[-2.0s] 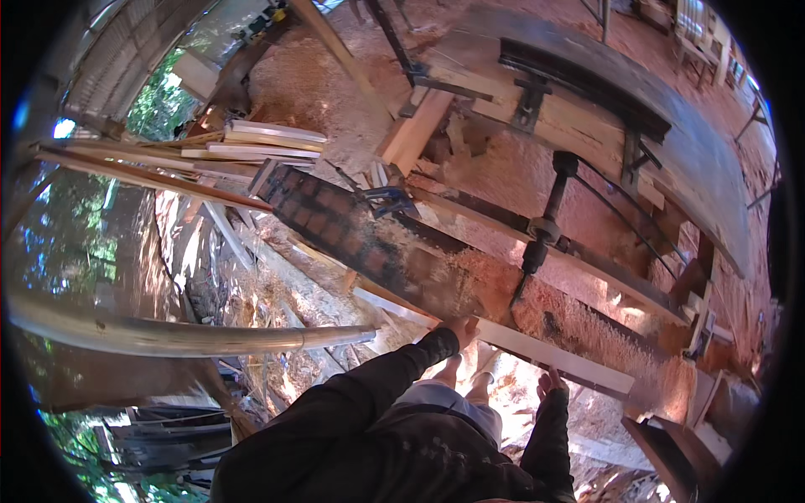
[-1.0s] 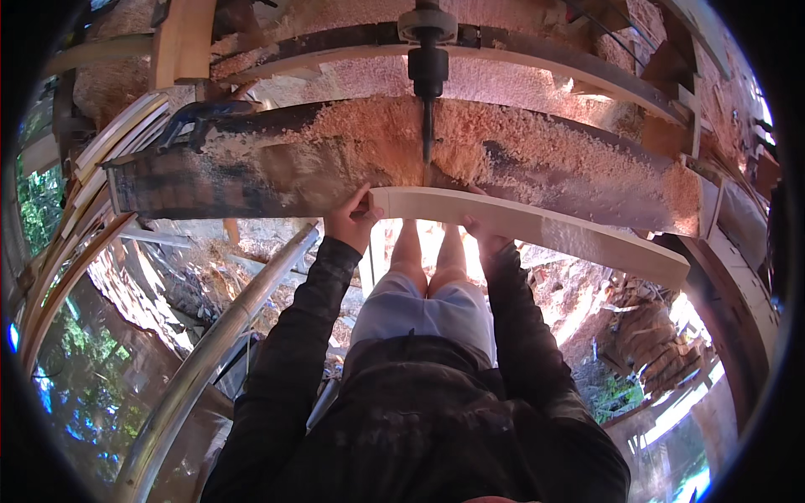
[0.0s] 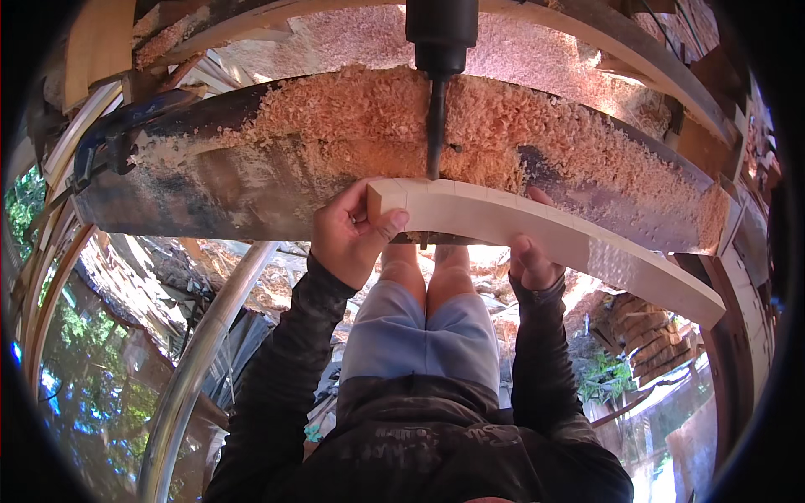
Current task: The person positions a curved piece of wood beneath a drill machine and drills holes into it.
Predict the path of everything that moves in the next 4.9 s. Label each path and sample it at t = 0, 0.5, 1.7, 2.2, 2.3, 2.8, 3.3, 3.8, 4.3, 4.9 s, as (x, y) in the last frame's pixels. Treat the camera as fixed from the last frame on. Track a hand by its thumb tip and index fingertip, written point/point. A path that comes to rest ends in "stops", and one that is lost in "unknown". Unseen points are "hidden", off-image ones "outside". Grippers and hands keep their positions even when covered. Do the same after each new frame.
right hand: (522, 244)/(536, 193) (522, 243)/(540, 195) (525, 245)/(546, 201) stops

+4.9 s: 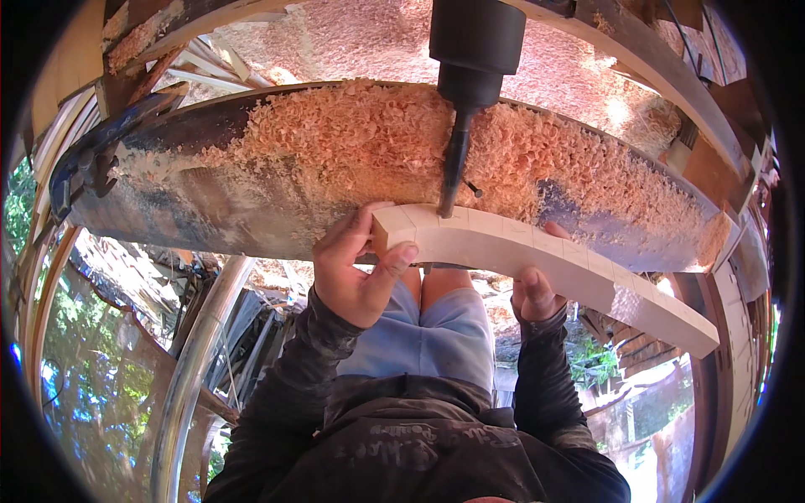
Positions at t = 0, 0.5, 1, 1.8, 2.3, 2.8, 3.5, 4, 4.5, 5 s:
long pale wooden piece: (548, 258) (549, 259) (553, 255) (556, 249) (559, 245) (558, 242) (570, 256) (578, 260) (575, 241) (535, 153)
left hand: (415, 245)/(399, 212) (416, 245)/(396, 205) (417, 245)/(396, 208) (415, 234)/(396, 197) (417, 226)/(396, 193) (411, 223)/(393, 192) (404, 219)/(400, 193) (398, 264)/(393, 243) (407, 282)/(397, 262) (351, 187)/(344, 172)
right hand: (525, 275)/(551, 224) (527, 277)/(551, 227) (530, 276)/(554, 226) (534, 270)/(555, 218) (537, 263)/(554, 214) (533, 267)/(551, 213) (525, 238)/(541, 197) (510, 265)/(504, 254) (498, 251)/(477, 230) (569, 236)/(566, 242)

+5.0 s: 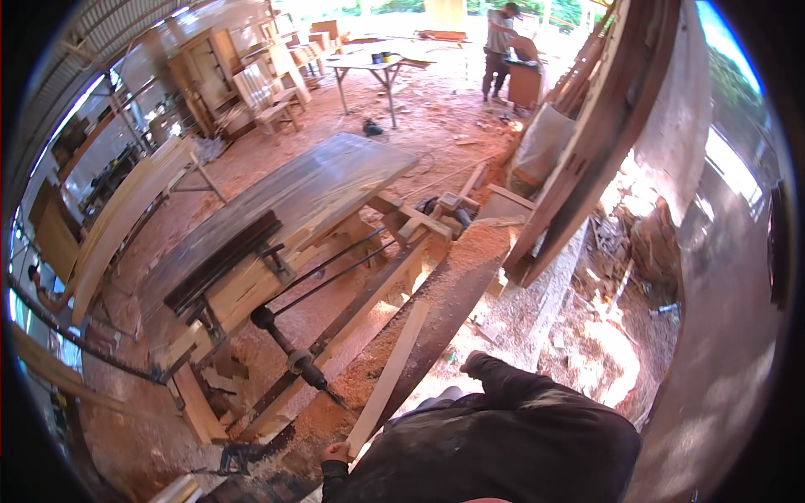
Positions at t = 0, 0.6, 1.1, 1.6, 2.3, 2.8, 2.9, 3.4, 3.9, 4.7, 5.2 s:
long pale wooden piece: (391, 375) (396, 368) (396, 367) (397, 373) (373, 394) (386, 383) (395, 366) (370, 415) (392, 370) (390, 373) (373, 401)
left hand: (352, 441)/(350, 442) (357, 434)/(360, 436) (364, 432)/(362, 440) (364, 434)/(362, 440) (366, 426)/(354, 429) (379, 426)/(368, 427) (377, 432)/(365, 432) (361, 441)/(354, 442) stops
right hand: (460, 368)/(470, 369) (472, 368)/(479, 370) (466, 370)/(472, 372) (427, 356)/(424, 343) (173, 282)/(169, 141) (440, 434)/(382, 367) (464, 459)/(431, 433) (341, 425)/(236, 284) unknown

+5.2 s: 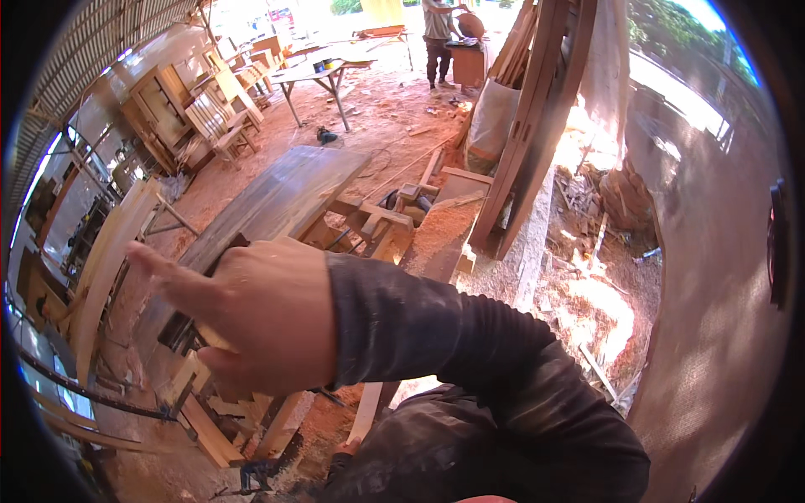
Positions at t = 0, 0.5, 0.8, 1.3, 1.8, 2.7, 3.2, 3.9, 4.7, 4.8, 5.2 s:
long pale wooden piece: (371, 396) (378, 377) (381, 364) (379, 364) (380, 370) (376, 391) (372, 379) (385, 372) (404, 393) (408, 390) (412, 421)
left hand: (363, 436)/(359, 442) (363, 435)/(361, 443) (366, 436)/(362, 441) (369, 431)/(364, 439) (380, 434)/(375, 441) (374, 448)/(366, 445) (360, 445)/(350, 442) (383, 439)/(363, 437) (357, 464)/(358, 470) (352, 462)/(355, 467) (343, 475)/(348, 476)
right hand: (246, 340)/(171, 239) (331, 335)/(290, 275) (379, 416)/(346, 394) (400, 410)/(378, 390) (399, 421)/(378, 403) (389, 437)/(375, 424) (394, 409)/(379, 401) (397, 352)/(387, 347) (429, 363)/(419, 361) (432, 366)/(420, 363) (429, 398)/(426, 392)

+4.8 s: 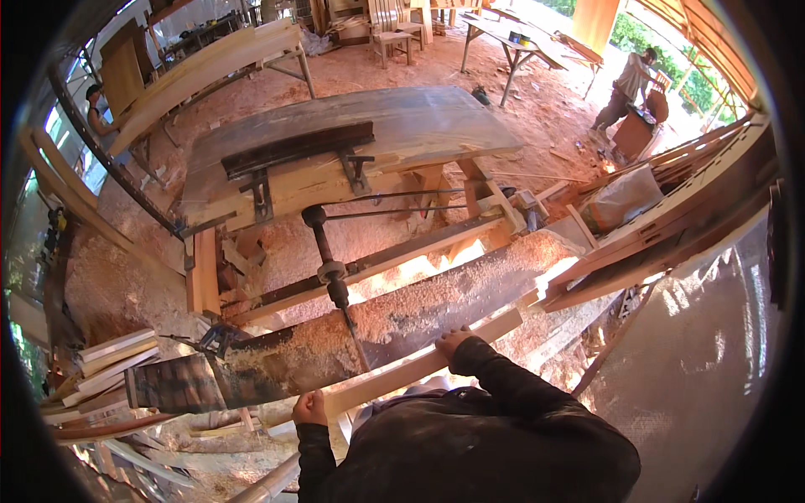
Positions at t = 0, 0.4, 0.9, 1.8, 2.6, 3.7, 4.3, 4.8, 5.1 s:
long pale wooden piece: (420, 366) (400, 392) (412, 369) (419, 355) (413, 338) (403, 340) stops
left hand: (322, 393)/(319, 398) (300, 395)/(301, 397) (330, 400)/(332, 402) (337, 390)/(338, 395) (341, 376)/(344, 375) (335, 360)/(341, 359) (338, 352)/(344, 351) stops
right hand: (454, 360)/(447, 350) (430, 384)/(430, 377) (445, 365)/(439, 357) (443, 348)/(429, 337) (444, 327)/(440, 317) (406, 349)/(410, 332) (411, 343)/(420, 332) stops

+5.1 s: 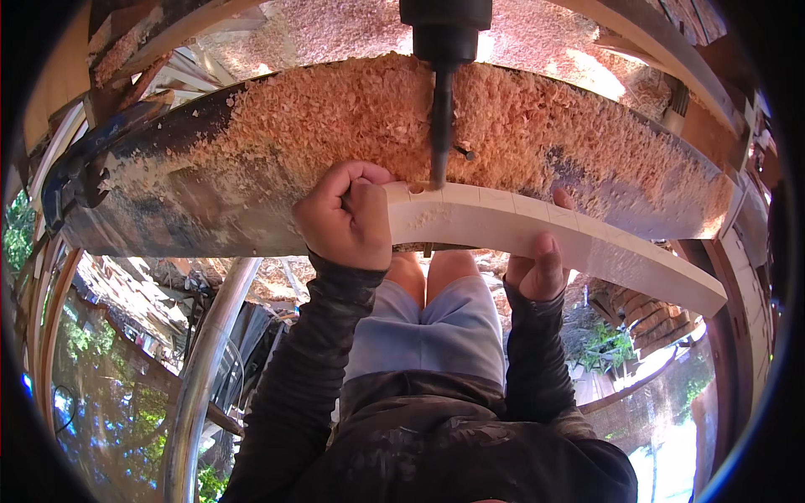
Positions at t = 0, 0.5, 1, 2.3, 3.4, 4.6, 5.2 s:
left hand: (364, 182)/(383, 180) (363, 187)/(383, 183) (364, 188)/(381, 185) (368, 186)/(384, 183) (366, 192)/(383, 186) (367, 173)/(373, 168) (370, 166)/(381, 161)

